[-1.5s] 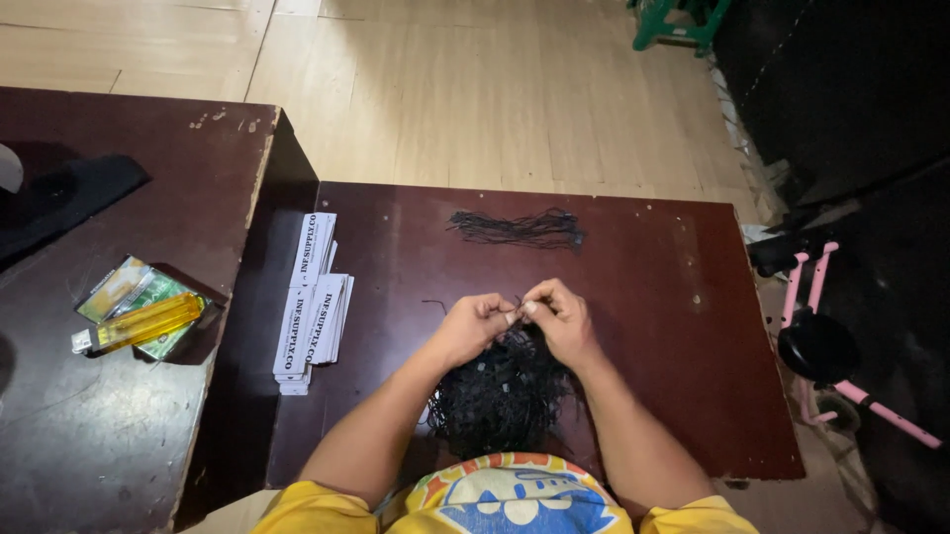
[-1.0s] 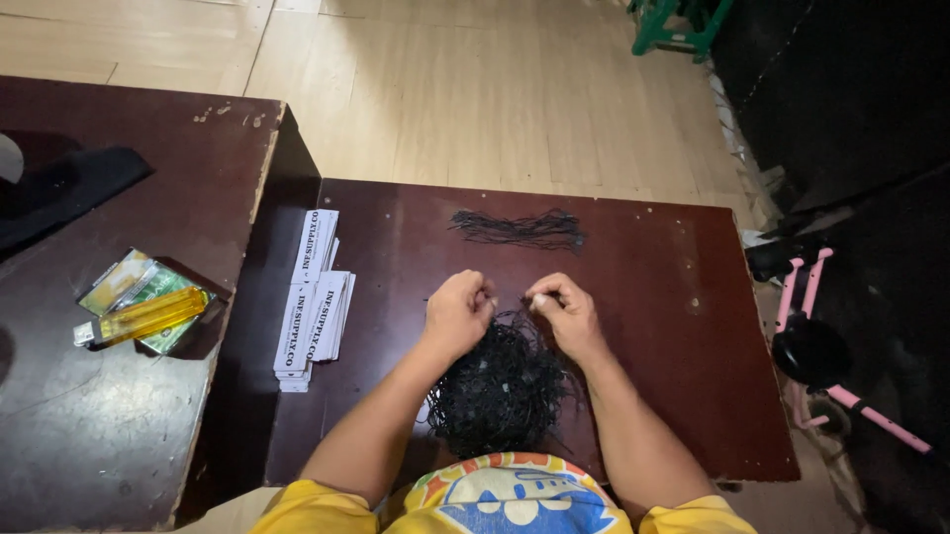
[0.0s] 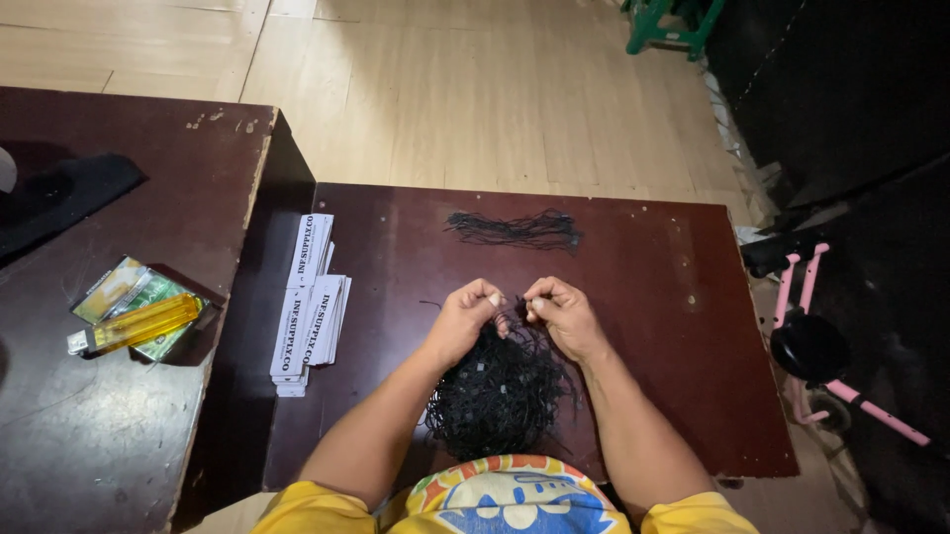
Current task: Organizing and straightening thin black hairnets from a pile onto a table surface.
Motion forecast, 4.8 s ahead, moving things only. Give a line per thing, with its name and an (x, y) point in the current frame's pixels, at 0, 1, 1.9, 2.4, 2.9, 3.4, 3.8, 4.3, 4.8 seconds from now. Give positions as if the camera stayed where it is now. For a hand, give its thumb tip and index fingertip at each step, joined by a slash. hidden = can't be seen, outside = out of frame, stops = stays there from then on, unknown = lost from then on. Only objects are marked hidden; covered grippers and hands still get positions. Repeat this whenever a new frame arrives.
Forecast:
thin black hairnet: (517, 309) (529, 302) (509, 269) (516, 268) (514, 259) (514, 249) (515, 249) hidden hidden
left hand: (500, 298)/(507, 299) (517, 327)/(518, 330) (427, 269)/(432, 253) (453, 295)/(456, 268) (478, 288)/(450, 257) (486, 284)/(453, 245) (467, 277)/(441, 240) (475, 254)/(470, 201) (465, 236)/(465, 217)
right hand: (531, 301)/(530, 294) (553, 285)/(549, 279) (591, 278)/(587, 268) (582, 287)/(573, 279) (559, 286)/(575, 264) (555, 287)/(576, 257) (565, 283)/(581, 252) (553, 266)/(560, 213) (542, 254)/(543, 212)

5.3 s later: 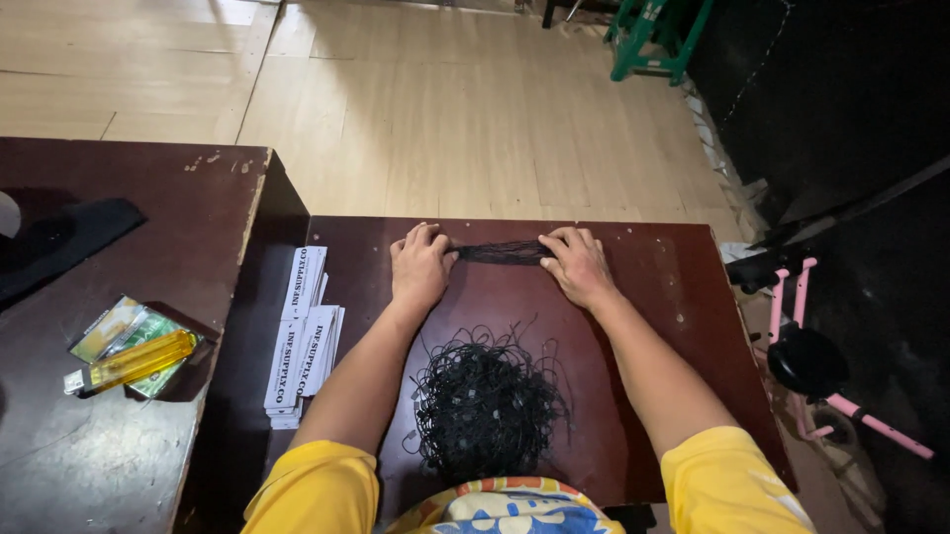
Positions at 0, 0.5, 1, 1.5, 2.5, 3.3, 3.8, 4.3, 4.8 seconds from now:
thin black hairnet: hidden hidden hidden (521, 341) (513, 337) (523, 337) (525, 320) (523, 318) (512, 307)
left hand: (456, 259)/(447, 248) (450, 255)/(446, 249) (443, 251)/(446, 236) (449, 318)/(454, 314) (515, 336)/(511, 334) (500, 351)/(501, 351) (477, 340)/(474, 340) (475, 331)/(464, 333) (455, 304)/(445, 309)
right hand: (542, 260)/(540, 239) (545, 270)/(543, 239) (553, 265)/(557, 237) (536, 345)/(530, 338) (517, 343)/(516, 329) (552, 321)/(547, 315) (591, 307)/(591, 301) (589, 307)/(585, 305) (575, 304)/(573, 296)

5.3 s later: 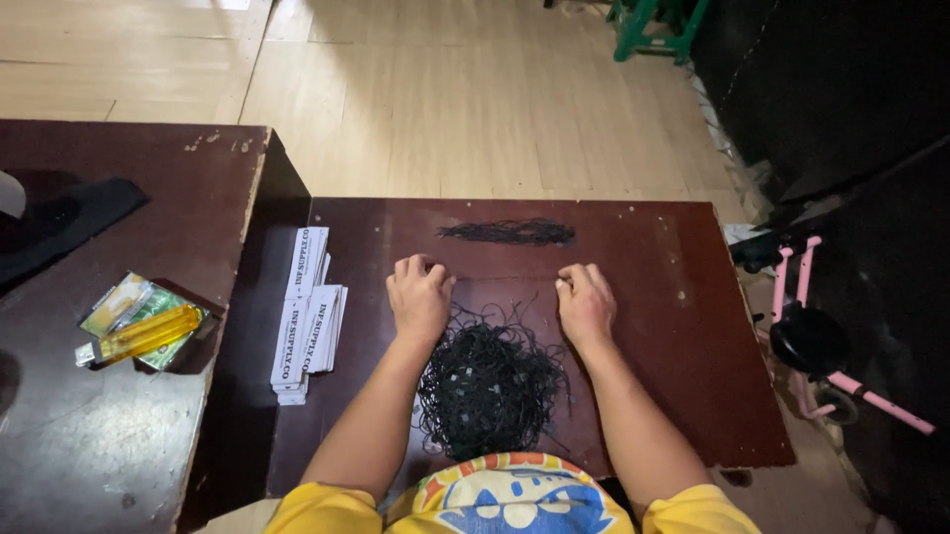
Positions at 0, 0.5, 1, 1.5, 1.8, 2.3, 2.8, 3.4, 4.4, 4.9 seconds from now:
thin black hairnet: (506, 277) (508, 273) (505, 268) (510, 257) (510, 259) (510, 256) (509, 253) hidden hidden hidden
left hand: (453, 283)/(442, 280) (449, 298)/(446, 285) (463, 304)/(443, 274) (478, 300)/(466, 264) (495, 309)/(480, 265) (493, 306)/(466, 267) (498, 306)/(486, 269) (465, 293)/(471, 278) (476, 308)/(478, 297) (500, 330)/(504, 316)
right hand: (561, 284)/(564, 276) (577, 287)/(568, 278) (557, 288)/(562, 271) (555, 286)/(567, 260) (541, 290)/(556, 260) (539, 292)/(553, 263) (532, 296)/(542, 265) (557, 307)/(549, 288) (541, 315)/(535, 310) (505, 335)/(510, 330)

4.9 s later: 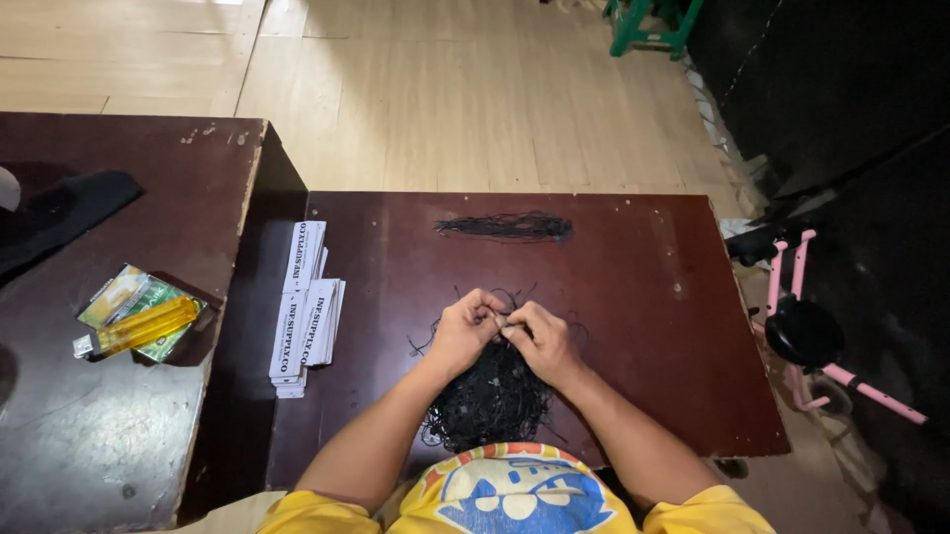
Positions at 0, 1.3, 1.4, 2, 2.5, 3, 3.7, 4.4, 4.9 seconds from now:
thin black hairnet: (502, 317) (508, 271) (507, 271) (506, 260) (521, 275) (517, 273) (506, 251) (508, 243) hidden
left hand: (499, 322)/(503, 308) (458, 268)/(448, 270) (458, 270)/(448, 271) (438, 262)/(437, 257) (466, 281)/(466, 256) (485, 285)/(466, 262) (474, 279)/(449, 254) (502, 285)/(495, 261) (468, 267)/(475, 253)
right hand: (504, 327)/(509, 322) (559, 274)/(560, 269) (559, 274)/(560, 268) (578, 268)/(573, 256) (599, 267)/(594, 252) (588, 272)/(568, 266) (554, 279)/(560, 260) (543, 278)/(538, 263) (555, 274)/(547, 258)

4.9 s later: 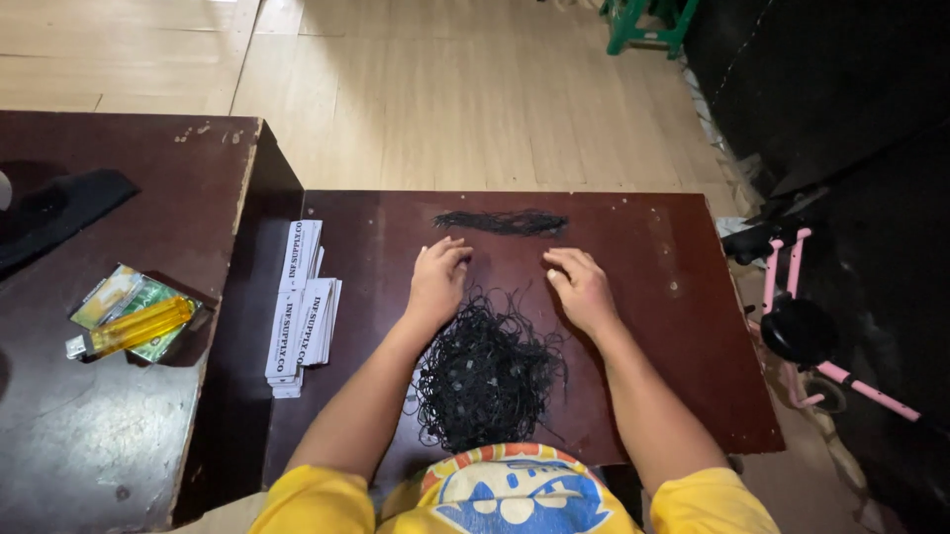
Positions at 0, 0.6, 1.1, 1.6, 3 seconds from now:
thin black hairnet: hidden (522, 332) (525, 304) (516, 315) (513, 297)
left hand: (464, 266)/(471, 252) (461, 291)/(468, 282) (508, 328)/(507, 313) (501, 322)/(503, 311) (488, 312)/(486, 307)
right hand: (552, 272)/(544, 257) (530, 345)/(531, 341) (546, 305)/(540, 292) (529, 322)/(531, 322) (540, 295)/(538, 289)

